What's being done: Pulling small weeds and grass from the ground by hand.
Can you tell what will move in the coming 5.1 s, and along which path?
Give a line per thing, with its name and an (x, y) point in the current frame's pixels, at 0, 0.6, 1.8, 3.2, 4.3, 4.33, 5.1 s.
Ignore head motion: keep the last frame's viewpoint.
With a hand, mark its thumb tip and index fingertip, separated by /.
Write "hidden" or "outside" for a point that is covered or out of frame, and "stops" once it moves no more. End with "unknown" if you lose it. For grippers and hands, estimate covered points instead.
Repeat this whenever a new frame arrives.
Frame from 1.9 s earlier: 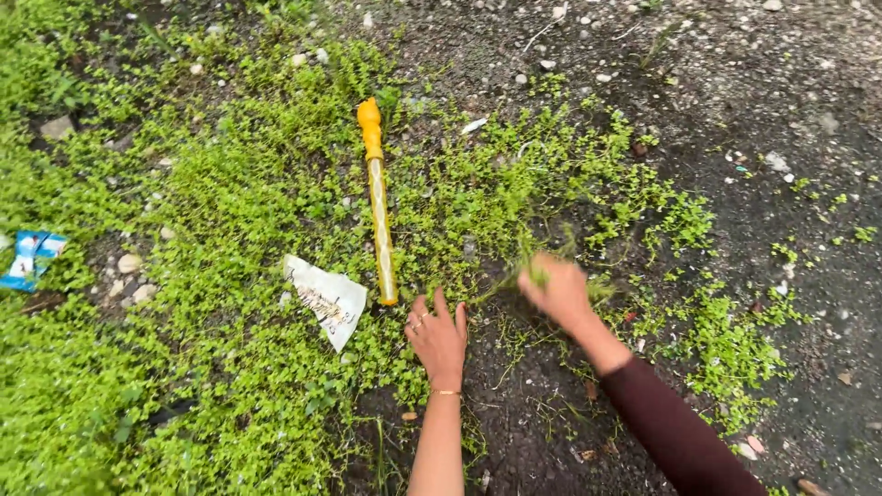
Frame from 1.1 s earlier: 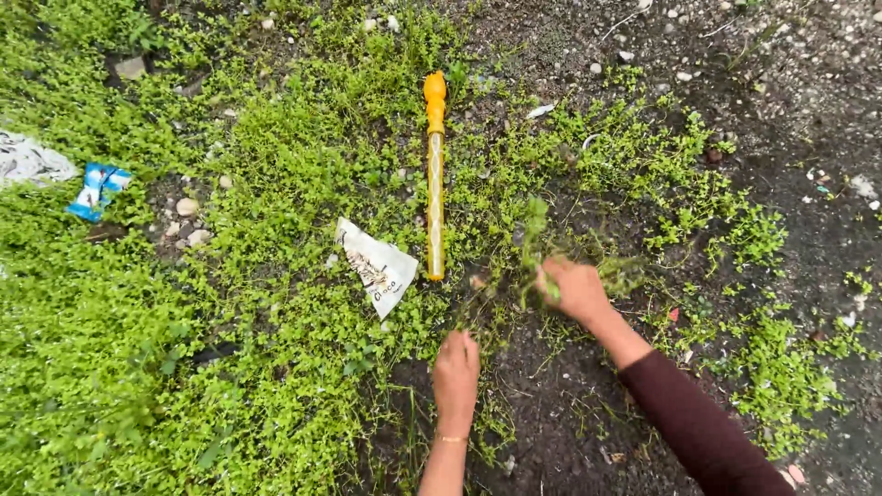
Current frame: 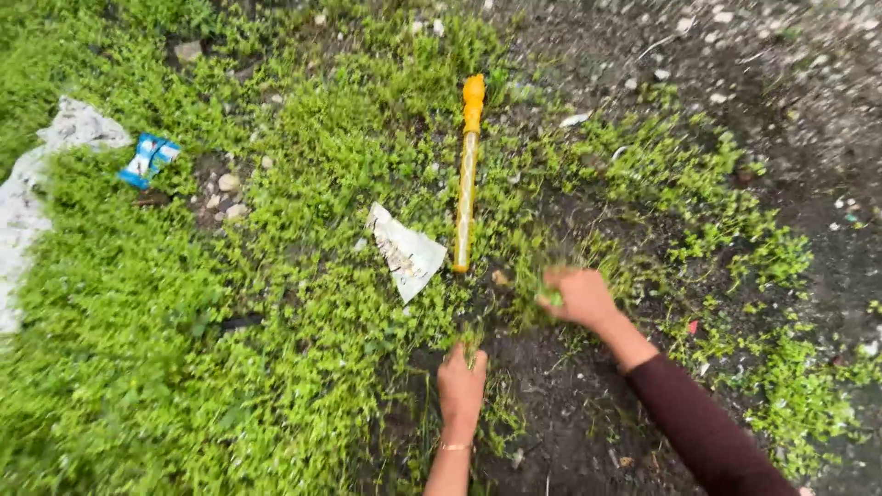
bunch of green weeds: (558, 289) (547, 274) (586, 276) (661, 328) (867, 433) (868, 427) (817, 479)
small tuft of green weeds: (470, 342) (489, 322) (440, 326) (527, 366) (635, 357) (649, 361) (720, 357)
left hand: (479, 353)/(471, 345) (500, 345)/(499, 322) (458, 352)/(448, 326) (543, 376)/(526, 352) (641, 373)/(632, 353) (656, 379)/(645, 359) (705, 379)/(744, 366)
right hand: (537, 294)/(546, 280) (536, 283)/(532, 273) (590, 256)/(568, 237) (674, 306)/(683, 296) (836, 427)/outside (833, 419)/(881, 393) (810, 464)/(853, 459)

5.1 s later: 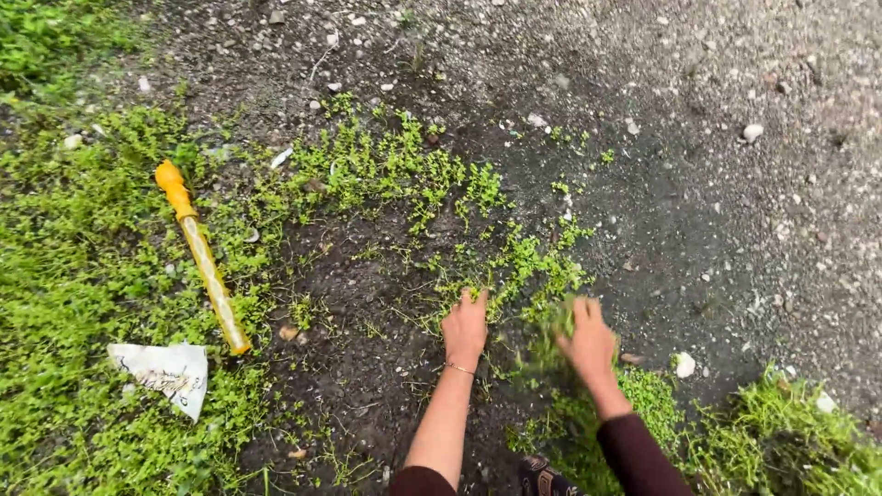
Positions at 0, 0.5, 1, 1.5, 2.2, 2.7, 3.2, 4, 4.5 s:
bunch of green weeds: (562, 333) (568, 352) (574, 281) (583, 297) (575, 297) (560, 302) (548, 274) (453, 396) (561, 428)
small tuft of green weeds: (466, 293) (470, 310) (493, 352) (478, 348) (467, 356) (424, 349) (431, 357) hidden hidden
left hand: (468, 316)/(483, 288) (480, 340)/(472, 309) (502, 354)/(487, 339) (487, 354)/(470, 340) (472, 374)/(457, 346) (436, 369)/(419, 345) (438, 377)/(414, 365) (435, 390)/(430, 353) (550, 370)/(553, 366)
right hand: (553, 327)/(570, 304) (547, 350)/(551, 327) (531, 266)/(543, 232) (559, 289)/(548, 275) (547, 285)/(565, 276) (528, 307)/(517, 286) (501, 282)/(513, 241) (446, 395)/(446, 349) (557, 422)/(546, 379)

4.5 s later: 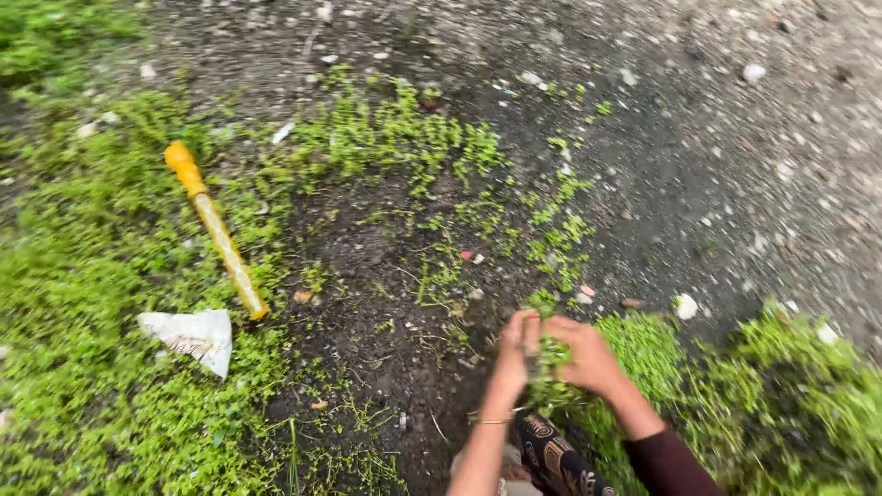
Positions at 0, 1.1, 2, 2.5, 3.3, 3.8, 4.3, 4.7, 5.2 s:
few weed sprigs: hidden (556, 286) (594, 262) (593, 301) (609, 349) hidden hidden hidden hidden
left hand: (535, 315)/(540, 314) (521, 326)/(518, 287) (503, 346)/(511, 356) (511, 378)/(504, 365) (520, 381)/(512, 366) (710, 375)/(703, 355) (529, 361)/(525, 344) (324, 469)/(312, 455) outside
right hand: (544, 364)/(533, 324) (557, 287)/(551, 279) (580, 256)/(589, 245) (586, 303)/(587, 294) (616, 349)/(611, 339) (751, 367)/(746, 354) (649, 279)/(650, 287) (364, 397)/(349, 377) (229, 418)/(221, 395)

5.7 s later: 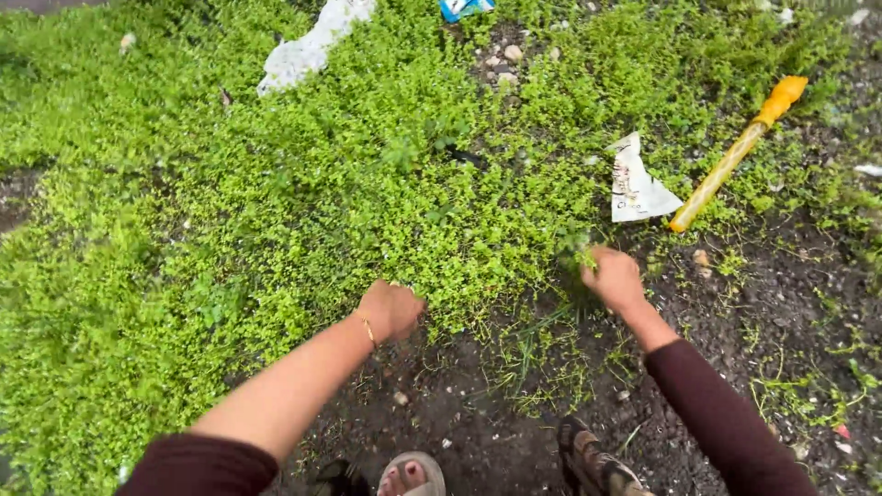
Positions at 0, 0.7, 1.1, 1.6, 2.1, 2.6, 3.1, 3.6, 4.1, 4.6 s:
bunch of green weeds: (579, 256) (454, 280) (476, 294) (516, 291) (518, 280) (539, 272) (536, 282) (543, 283) (490, 328) (400, 260)
left hand: (406, 325)/(406, 315) (427, 303)/(412, 264) (417, 300)/(411, 275) (422, 310)/(429, 289) (452, 325)/(453, 309) (469, 317)/(473, 290) (482, 271)/(483, 228) (465, 256)/(464, 254) (377, 321)/(375, 312) (343, 294)/(335, 286)
right hand: (585, 259)/(595, 257) (431, 323)/(427, 286) (461, 302)/(472, 297) (479, 324)/(512, 278) (520, 272)/(523, 276) (489, 277)/(502, 227) (501, 291)/(510, 279) (498, 288)/(518, 253) (466, 344)/(465, 317) (397, 285)/(393, 252)

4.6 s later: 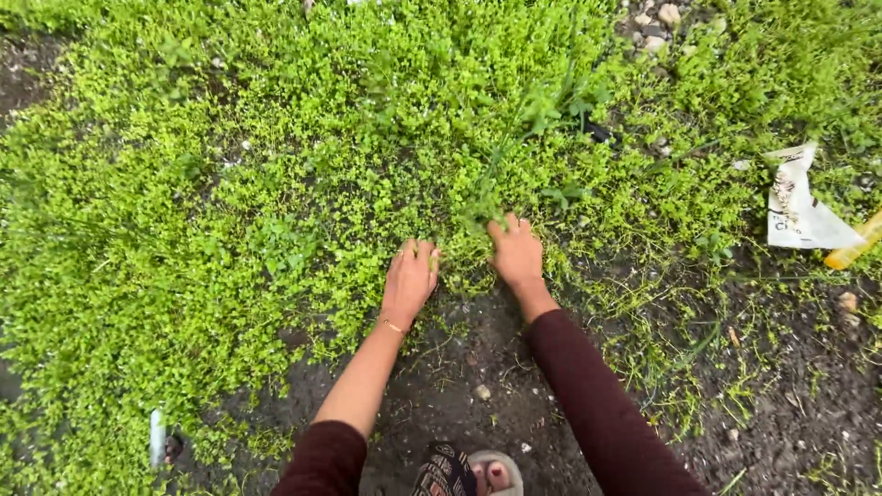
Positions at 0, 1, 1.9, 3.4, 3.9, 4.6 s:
bunch of green weeds: (499, 231) (442, 326) (370, 271) outside hidden hidden
left hand: (437, 258)/(427, 247) (310, 333)/(297, 329) (343, 339)/(335, 309) outside outside (649, 297)/(624, 282)
right hand: (489, 258)/(493, 221) (431, 337)/(432, 312) (360, 316)/(334, 273) outside outside (701, 404)/(711, 395)

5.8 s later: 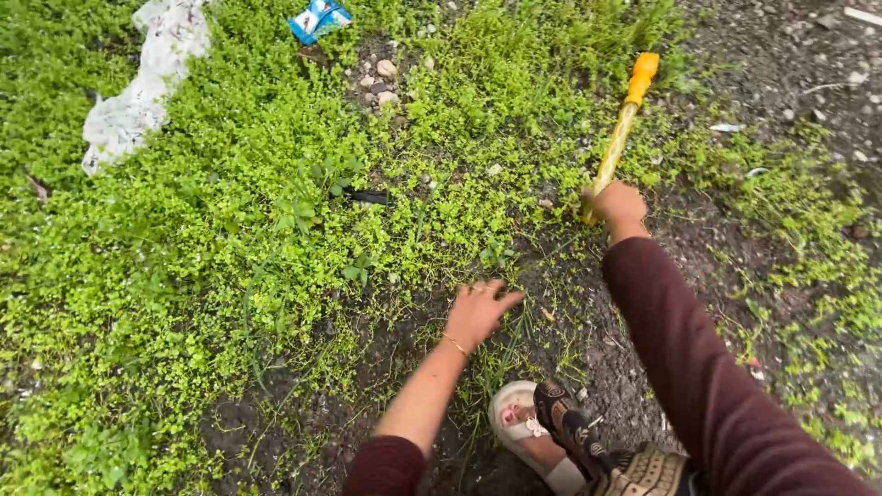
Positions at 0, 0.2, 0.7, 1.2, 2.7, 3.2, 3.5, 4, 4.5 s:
yellow-orange bubble wand: (620, 138) (642, 136) (685, 172) stops
handful of weeds and grass: hidden hidden hidden (503, 283) (511, 239) (531, 244) (547, 223) (527, 230) (494, 245)
left hand: (492, 306)/(521, 289) (529, 330)/(548, 318) (516, 306)/(521, 301) (507, 303)/(512, 304) (511, 328)/(519, 314) (522, 315)/(532, 316) (517, 318)/(527, 320) (456, 291)/(464, 286) (416, 314)/(414, 312)
right hand: (579, 191)/(609, 198) (617, 192)/(636, 200) (557, 277)/(549, 261) (522, 281)/(514, 282) (489, 261)/(484, 231) (549, 232)/(543, 227) (539, 229)/(550, 204) (527, 228)/(514, 215) (457, 283)/(448, 225)

